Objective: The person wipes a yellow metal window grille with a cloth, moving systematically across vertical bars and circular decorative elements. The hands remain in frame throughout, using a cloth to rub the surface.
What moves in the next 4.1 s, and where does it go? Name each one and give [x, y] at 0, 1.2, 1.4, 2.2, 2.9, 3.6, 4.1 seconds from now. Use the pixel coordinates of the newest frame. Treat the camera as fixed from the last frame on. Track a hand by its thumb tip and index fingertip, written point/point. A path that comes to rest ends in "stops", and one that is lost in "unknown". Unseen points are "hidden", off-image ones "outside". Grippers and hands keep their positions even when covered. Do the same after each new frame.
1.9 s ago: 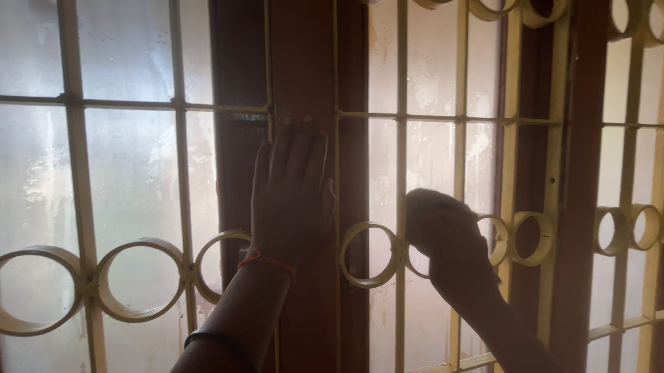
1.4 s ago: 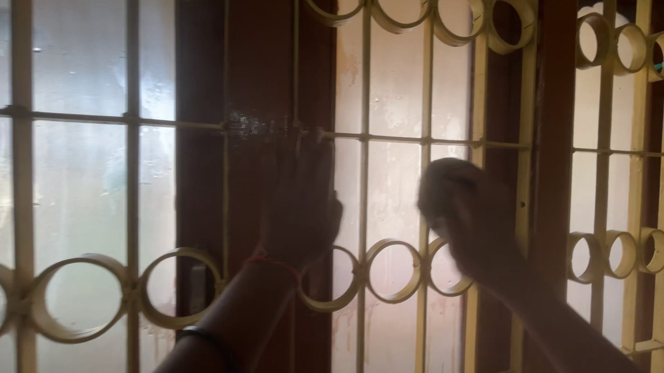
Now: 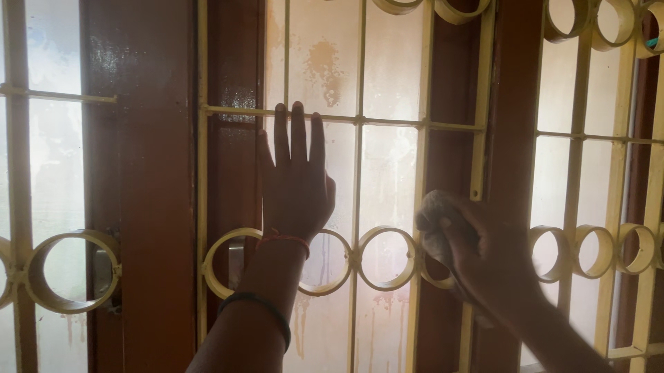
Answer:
grey cleaning cloth: [441, 230] [386, 241] [399, 229] [442, 137] [432, 223] [446, 229] [462, 237]
left hand: [316, 171]/[311, 115] [366, 197]/[361, 157] [365, 197]/[359, 156] [364, 198]/[362, 157] [367, 208]/[370, 179] stops
right hand: [443, 220]/[439, 199] [369, 249]/[376, 238] [383, 251]/[375, 234] [418, 169]/[412, 143] [431, 234]/[421, 217] [453, 244]/[436, 220] [469, 255]/[450, 226]

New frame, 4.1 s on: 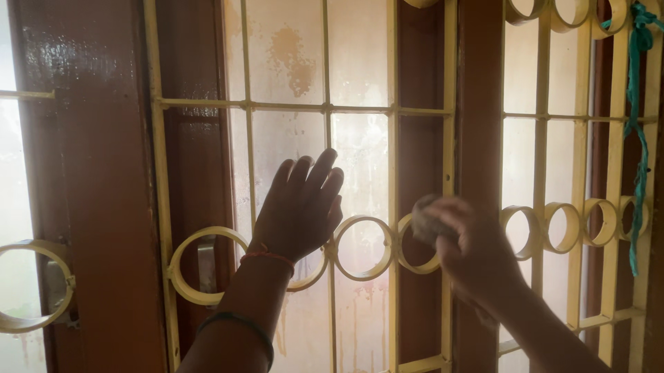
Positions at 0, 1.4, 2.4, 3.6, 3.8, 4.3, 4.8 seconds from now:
grey cleaning cloth: [432, 223] [449, 136] [464, 231] [453, 269] [398, 268] [441, 252] [387, 288]
left hand: [333, 200]/[333, 171] [337, 201]/[336, 172] [336, 207]/[338, 176] [333, 219]/[333, 205] [334, 216]/[334, 205] [332, 221]/[334, 197] [338, 220]/[321, 219]
right hand: [439, 240]/[419, 212] [462, 146]/[438, 135] [474, 244]/[451, 213] [452, 273]/[459, 241] [395, 257]/[420, 228] [447, 288]/[427, 258] [386, 268]/[400, 241]

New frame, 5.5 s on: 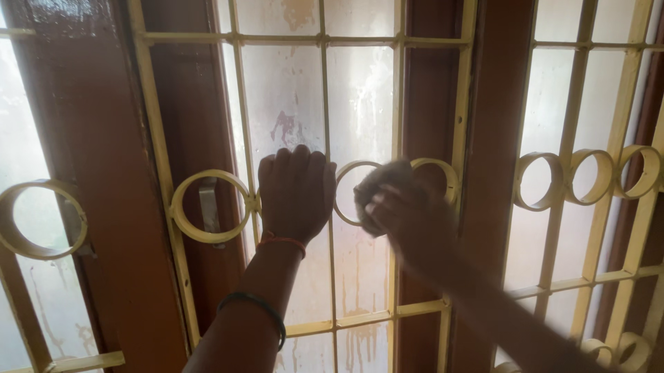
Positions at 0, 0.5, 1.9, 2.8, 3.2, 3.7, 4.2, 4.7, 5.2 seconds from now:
grey cleaning cloth: [382, 191] [369, 266] [287, 213] [169, 223] [213, 225] [236, 313] [205, 346] [179, 327] [218, 348]
left hand: [331, 163]/[319, 171] [341, 180]/[319, 176] [157, 229]/[163, 197] [137, 228]/[146, 187] [154, 267]/[159, 225] [162, 318]/[169, 282] [163, 318]/[170, 280] [160, 323]/[161, 274] [162, 321]/[160, 277]
right hand: [378, 219]/[364, 205] [378, 233]/[365, 216] [273, 240]/[263, 219] [154, 249]/[134, 215] [232, 265]/[193, 233] [237, 351]/[213, 316] [209, 367]/[189, 336] [191, 327]/[191, 285] outside/[210, 347]

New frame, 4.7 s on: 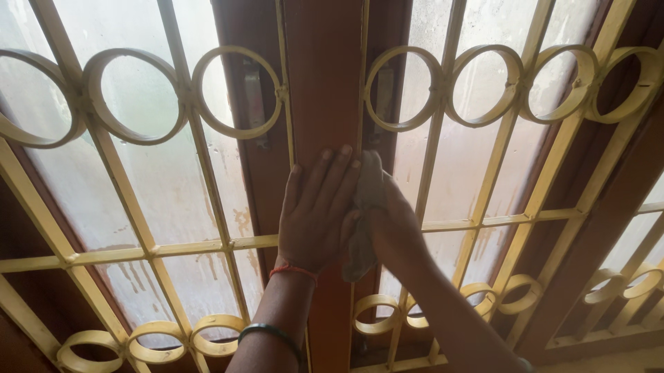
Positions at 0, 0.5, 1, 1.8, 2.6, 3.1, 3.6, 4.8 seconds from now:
grey cleaning cloth: [365, 212] [397, 233] [470, 274] [472, 255] [522, 216] [506, 218] [531, 230] [542, 271]
left hand: [359, 206]/[354, 161] [354, 205]/[353, 163] [353, 205]/[352, 163] [390, 214]/[377, 166] [493, 206]/[487, 173] [485, 213]/[463, 195] [481, 211]/[460, 200] [477, 222]/[462, 219]
right hand: [380, 212]/[371, 175] [410, 264]/[391, 231] [478, 251]/[480, 231] [480, 252]/[467, 240] [492, 226]/[486, 220] [522, 231]/[505, 207] [559, 249]/[538, 218] [565, 264]/[549, 240]

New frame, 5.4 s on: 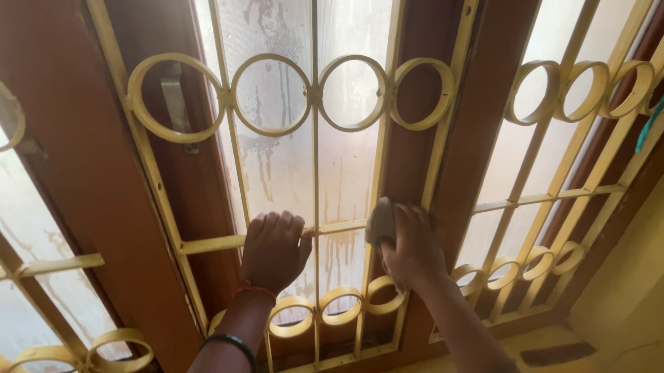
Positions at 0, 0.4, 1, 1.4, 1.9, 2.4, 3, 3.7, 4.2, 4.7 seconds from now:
grey cleaning cloth: [381, 224] [399, 231] [445, 251] [476, 225] [522, 162] [435, 47] outside outside outside outside
left hand: [309, 232]/[297, 227] [312, 246]/[302, 227] [407, 232]/[414, 189] [436, 186]/[462, 145] [438, 61]/[470, 29] outside outside outside outside outside
right hand: [382, 243]/[391, 205] [428, 248]/[409, 214] [465, 269]/[455, 237] [503, 201]/[490, 193] [605, 88]/[552, 91] outside outside outside outside outside

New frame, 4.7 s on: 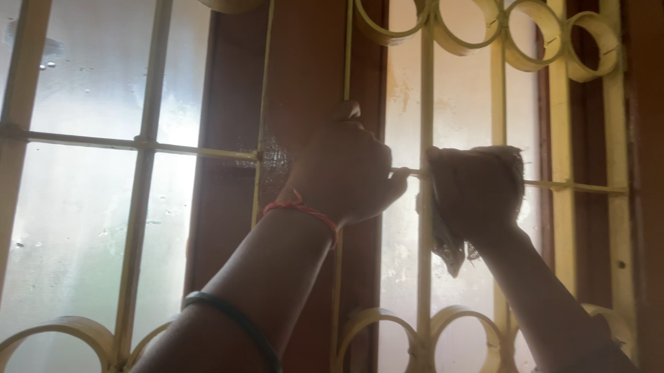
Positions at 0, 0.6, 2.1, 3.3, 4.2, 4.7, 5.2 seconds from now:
grey cleaning cloth: [456, 218] [473, 216] [468, 218] [448, 148] [418, 171] [402, 126] [406, 147]
left hand: [403, 172]/[367, 179] [405, 171]/[363, 182] [383, 166]/[371, 185] [381, 161]/[364, 181] [374, 132]/[369, 100] [373, 124]/[365, 122] [372, 124]/[360, 128]
right hand: [426, 166]/[435, 167] [429, 151]/[448, 182] [442, 132]/[453, 166] [434, 102]/[451, 72] [419, 104]/[458, 94] [407, 72]/[435, 67] [419, 113]/[430, 113]

